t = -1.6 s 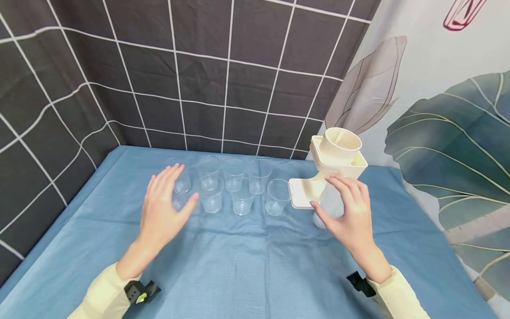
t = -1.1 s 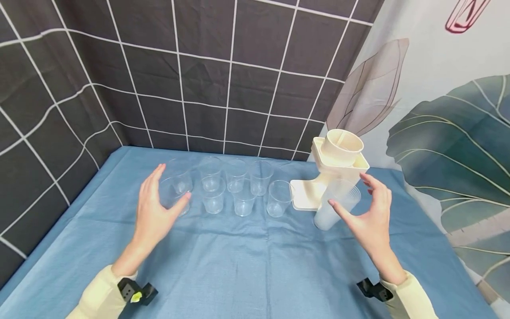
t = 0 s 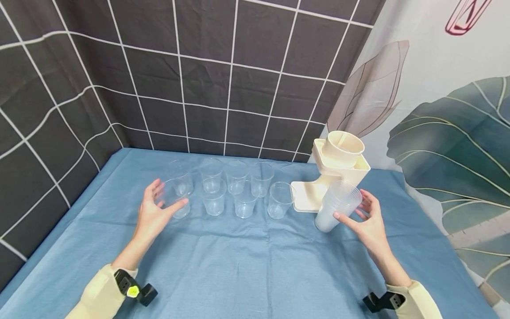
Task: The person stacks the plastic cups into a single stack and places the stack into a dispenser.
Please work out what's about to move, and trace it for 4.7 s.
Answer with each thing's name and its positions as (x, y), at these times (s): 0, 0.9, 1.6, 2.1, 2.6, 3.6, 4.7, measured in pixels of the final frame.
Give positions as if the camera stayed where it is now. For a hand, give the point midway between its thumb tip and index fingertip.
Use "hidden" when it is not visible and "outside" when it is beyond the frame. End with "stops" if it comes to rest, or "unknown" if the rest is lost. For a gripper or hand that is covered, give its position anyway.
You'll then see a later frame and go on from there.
clear plastic cup: (177, 198) (177, 199) (177, 200) (177, 200) (173, 202) (180, 198) (204, 196)
left hand: (172, 188) (174, 192) (173, 193) (173, 194) (170, 193) (180, 187) (206, 183)
right hand: (354, 202) (344, 207) stops

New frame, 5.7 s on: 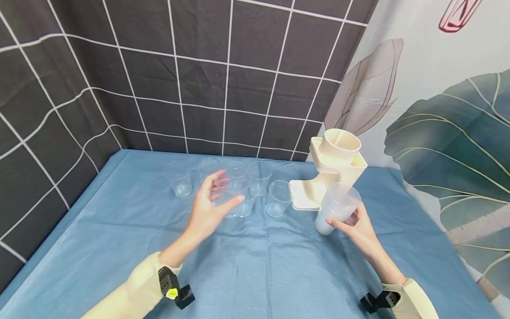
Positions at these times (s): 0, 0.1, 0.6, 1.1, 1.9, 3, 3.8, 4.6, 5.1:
clear plastic cup: (230, 193) (233, 193) (243, 196) (254, 196) (269, 198) (291, 199) (300, 195) (306, 183) (312, 178)
left hand: (236, 184) (239, 185) (250, 187) (259, 188) (275, 191) (297, 193) (304, 188) (309, 176) (316, 171)

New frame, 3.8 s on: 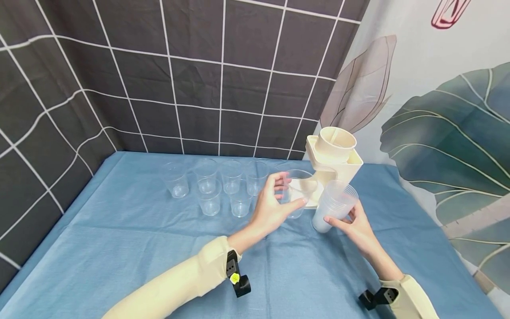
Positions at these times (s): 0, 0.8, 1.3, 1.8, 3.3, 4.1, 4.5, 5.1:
clear plastic cup: (296, 193) (302, 181) (308, 176) (316, 171) (335, 174) (343, 177) (343, 179) (343, 185)
left hand: (300, 186) (305, 175) (312, 169) (318, 164) (337, 167) (345, 171) (345, 172) (345, 176)

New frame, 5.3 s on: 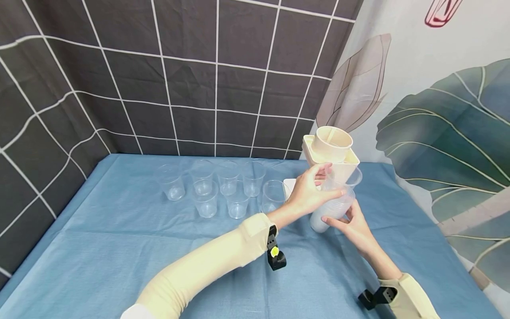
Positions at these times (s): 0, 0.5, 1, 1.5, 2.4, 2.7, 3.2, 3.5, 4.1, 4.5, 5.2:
clear plastic cup: (340, 185) (340, 189) (339, 192) (339, 193) (338, 196) stops
left hand: (342, 177) (342, 182) (341, 186) (341, 187) (341, 188) (341, 187) (341, 188) (341, 188) (340, 190) (337, 191) (325, 193)

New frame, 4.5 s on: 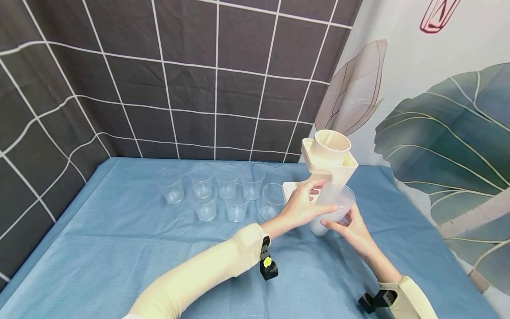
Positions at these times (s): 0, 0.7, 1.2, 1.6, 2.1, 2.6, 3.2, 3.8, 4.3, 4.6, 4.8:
left hand: (336, 193) (324, 195) (313, 193) (302, 191) (283, 190) (265, 186) (243, 183) (216, 178) (190, 175) (177, 173) (167, 171)

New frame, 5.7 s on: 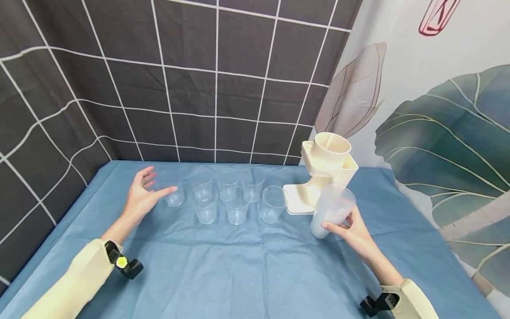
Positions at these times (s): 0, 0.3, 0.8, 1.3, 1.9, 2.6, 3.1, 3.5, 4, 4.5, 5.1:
left hand: (163, 177) (169, 178) (169, 182) (171, 183) (172, 183) (166, 183) (165, 184) (166, 183) (170, 182) (174, 180) (183, 179)

